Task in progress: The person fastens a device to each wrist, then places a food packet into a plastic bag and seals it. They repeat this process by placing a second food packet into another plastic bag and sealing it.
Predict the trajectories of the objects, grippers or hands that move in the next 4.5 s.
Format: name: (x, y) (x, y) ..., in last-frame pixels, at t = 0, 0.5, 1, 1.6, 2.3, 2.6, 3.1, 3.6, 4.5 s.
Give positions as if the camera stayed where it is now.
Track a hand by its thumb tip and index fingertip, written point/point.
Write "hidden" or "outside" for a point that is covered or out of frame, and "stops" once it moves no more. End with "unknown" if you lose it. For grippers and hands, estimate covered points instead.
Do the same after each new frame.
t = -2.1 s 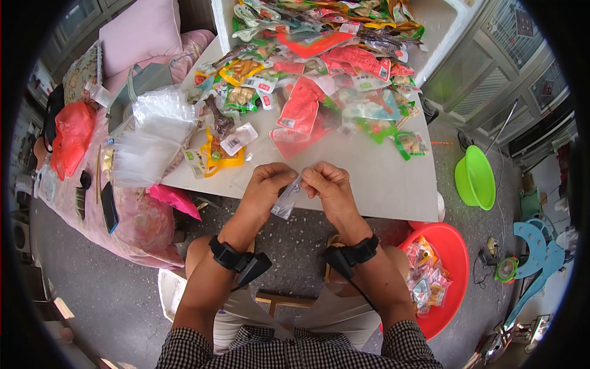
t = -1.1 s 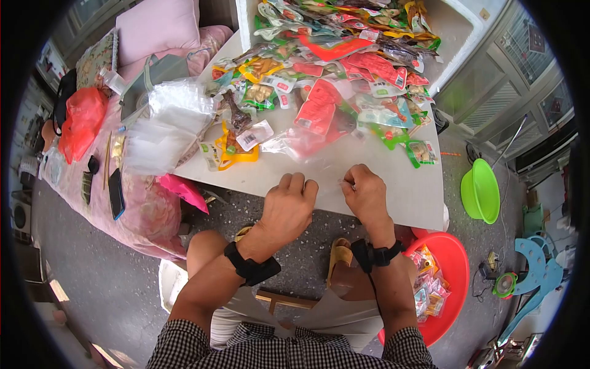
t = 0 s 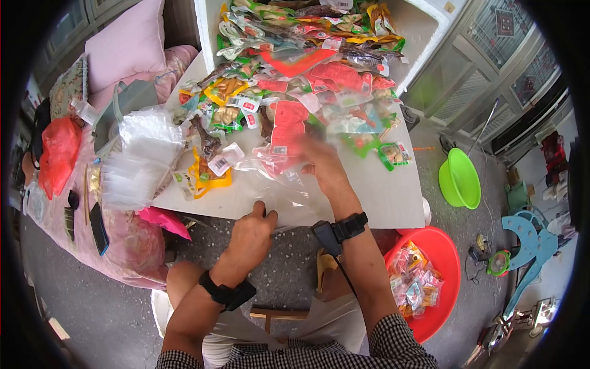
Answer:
clear zip plastic bag: (272, 187) (273, 179) (277, 177) (271, 186) (258, 192) (257, 190) (254, 192) (269, 186) (275, 183)
red food packet with barcode: (289, 128) (337, 170) (312, 234) (287, 204) (252, 191) (253, 189) (253, 189) (268, 184) (274, 180)
red and white food packet: (279, 161) (279, 161) (279, 161) (279, 161) (279, 161) (279, 161) (283, 162) (321, 174) (342, 230)
left hand: (263, 229)/(273, 217) (269, 214)/(270, 209) (267, 210)/(274, 196) (284, 224)/(294, 205) (282, 227)/(292, 207) (278, 230)/(286, 208) (274, 237)/(278, 228) (278, 235)/(283, 227) (273, 218)/(275, 209)
right hand: (307, 142)/(299, 141) (358, 176)/(357, 177) (332, 225)/(331, 229) (314, 214)/(311, 209) (315, 202)/(309, 198) (319, 161)/(320, 146) (312, 173)/(307, 153) (354, 175)/(354, 176) (368, 208)/(361, 203)

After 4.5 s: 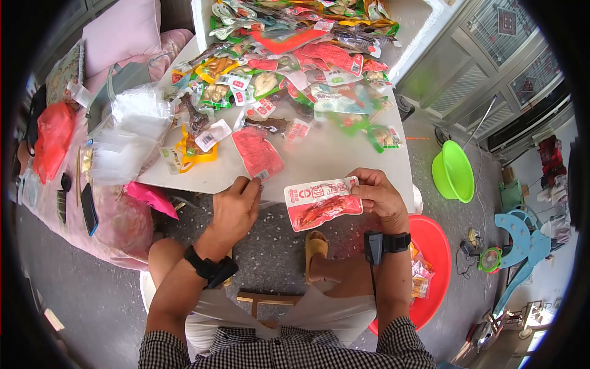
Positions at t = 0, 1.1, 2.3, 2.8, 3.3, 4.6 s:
clear zip plastic bag: (259, 157) (255, 154) (251, 158) (255, 159) (253, 157) (245, 158)
red food packet with barcode: (257, 153) (251, 149) (240, 156) (244, 158) (245, 157) (238, 155)
red and white food packet: (323, 203) (292, 182) (260, 153) (267, 152) (266, 151) (256, 144)
red and white food packet: (333, 57) (333, 57) (333, 57) (333, 57) (333, 57) (297, 172)
left hand: (256, 193)/(258, 183) (257, 190)/(261, 174) (268, 193)/(270, 180) (268, 198)/(271, 189) (266, 200)/(271, 190) (256, 185)/(258, 178)
right hand: (353, 185)/(346, 180) (319, 187)/(316, 184) (273, 207)/(272, 203) (346, 133)/(338, 130) (343, 79)/(346, 70) (322, 194)/(327, 189)

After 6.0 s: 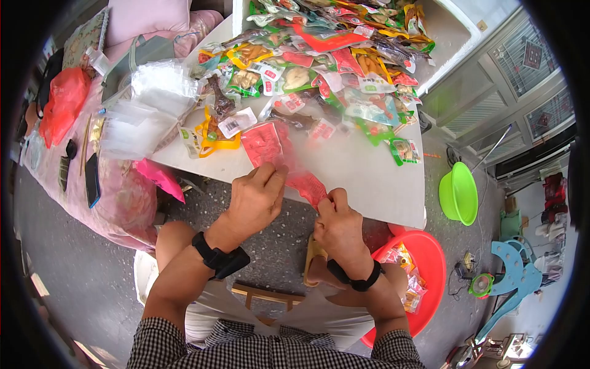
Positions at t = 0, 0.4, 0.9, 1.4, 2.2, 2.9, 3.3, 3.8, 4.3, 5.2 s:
clear zip plastic bag: (271, 152) (272, 155) (268, 152) (271, 160) (301, 164) (303, 165) (299, 174) (310, 155) (308, 157) (302, 161)
red food packet with barcode: (262, 146) (265, 143) (270, 145) (273, 147) (315, 161) (315, 166) (317, 166) (330, 151) (328, 153) (324, 152)
red and white food packet: (304, 184) (288, 165) (280, 152) (280, 147) (329, 172) (315, 181) (309, 188) (335, 166) (328, 167) (324, 168)
left hand: (278, 183)/(285, 168) (285, 191)/(292, 175) (282, 188)/(289, 173) (263, 199)/(278, 175) (281, 142)/(273, 134) (288, 126)/(289, 119) (294, 131)/(292, 124) (308, 124)/(308, 114) (322, 134)/(323, 120) (322, 135)/(321, 126)
right hand: (324, 215)/(325, 210) (293, 211)/(292, 200) (285, 210)/(285, 191) (328, 176)/(329, 165) (369, 144)/(373, 143) (361, 132)/(368, 126) (338, 145)/(340, 125) (352, 140)/(352, 129) (346, 138)/(345, 130) (334, 135)/(336, 131)

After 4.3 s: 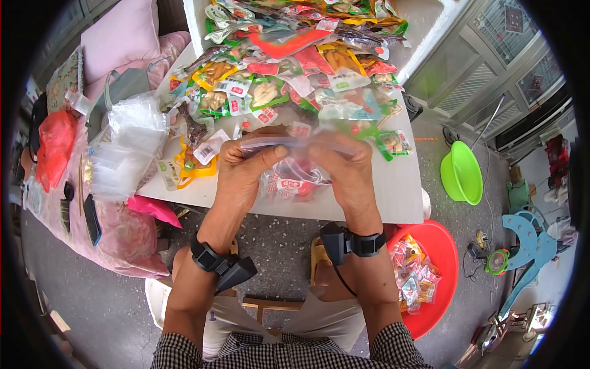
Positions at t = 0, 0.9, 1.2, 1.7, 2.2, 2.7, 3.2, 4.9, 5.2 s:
clear zip plastic bag: (293, 166) (288, 170) (285, 172) (285, 169) (285, 172) (286, 170) (283, 175) (388, 297) (388, 297)
left hand: (283, 152)/(282, 136) (282, 153)/(280, 143) (273, 151)/(272, 142) (251, 142)/(253, 134) (253, 145)/(255, 137) (243, 145)/(248, 137) (245, 145)/(253, 138) (262, 168)/(294, 172) (252, 168)/(289, 175)
right hand: (309, 152)/(308, 142) (296, 151)/(298, 146) (312, 152)/(314, 142) (335, 148)/(324, 137) (312, 156)/(307, 146) (333, 151)/(316, 144) (320, 163)/(312, 157) (402, 329)/(396, 328) (444, 296)/(439, 291)

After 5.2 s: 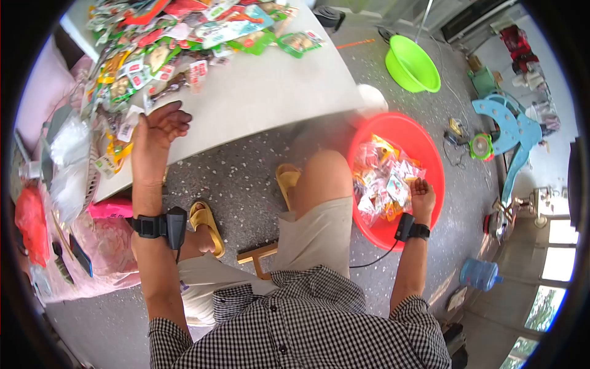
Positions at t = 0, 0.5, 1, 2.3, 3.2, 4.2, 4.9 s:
second clear zip plastic bag: hidden hidden hidden (70, 143) (89, 135) (148, 102) (162, 101)
left hand: (140, 113)/(180, 104) (150, 134)/(157, 136) (100, 145)/(109, 143) (108, 146)/(116, 145) (85, 146)/(96, 140) (133, 133)/(133, 129) (202, 157)/(208, 159)
right hand: (431, 184)/(423, 180) (145, 24)/(125, 47) (121, 120)/(132, 93) (87, 131)/(101, 122) (104, 113)/(104, 110) (195, 72)/(196, 86) (193, 92)/(193, 100)

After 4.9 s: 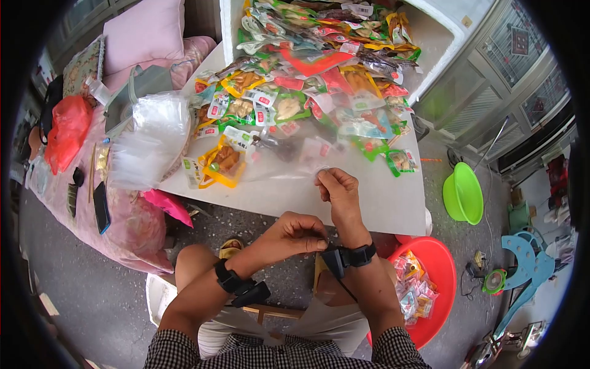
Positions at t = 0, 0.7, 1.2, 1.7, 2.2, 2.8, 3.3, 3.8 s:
second clear zip plastic bag: (290, 161) (286, 169) (277, 171) (283, 167) (283, 161) (186, 128) (206, 133) (238, 156)
yellow food packets: (219, 162) (219, 162) (219, 162) (219, 162) (219, 162) (228, 156) (259, 157) (316, 165)
left hand: (327, 245)/(324, 245) (299, 208)/(294, 197) (300, 208)/(293, 199) (289, 200)/(286, 198) (269, 177)/(262, 178) (188, 157)/(182, 154) (206, 158)/(204, 155) (252, 190)/(258, 182)
right hand: (322, 173)/(319, 180) (304, 181)/(309, 182) (305, 182)/(309, 176) (306, 181)/(305, 184) (312, 179)/(305, 184) (213, 198)/(214, 168) (245, 188)/(240, 176) (315, 188)/(314, 176)

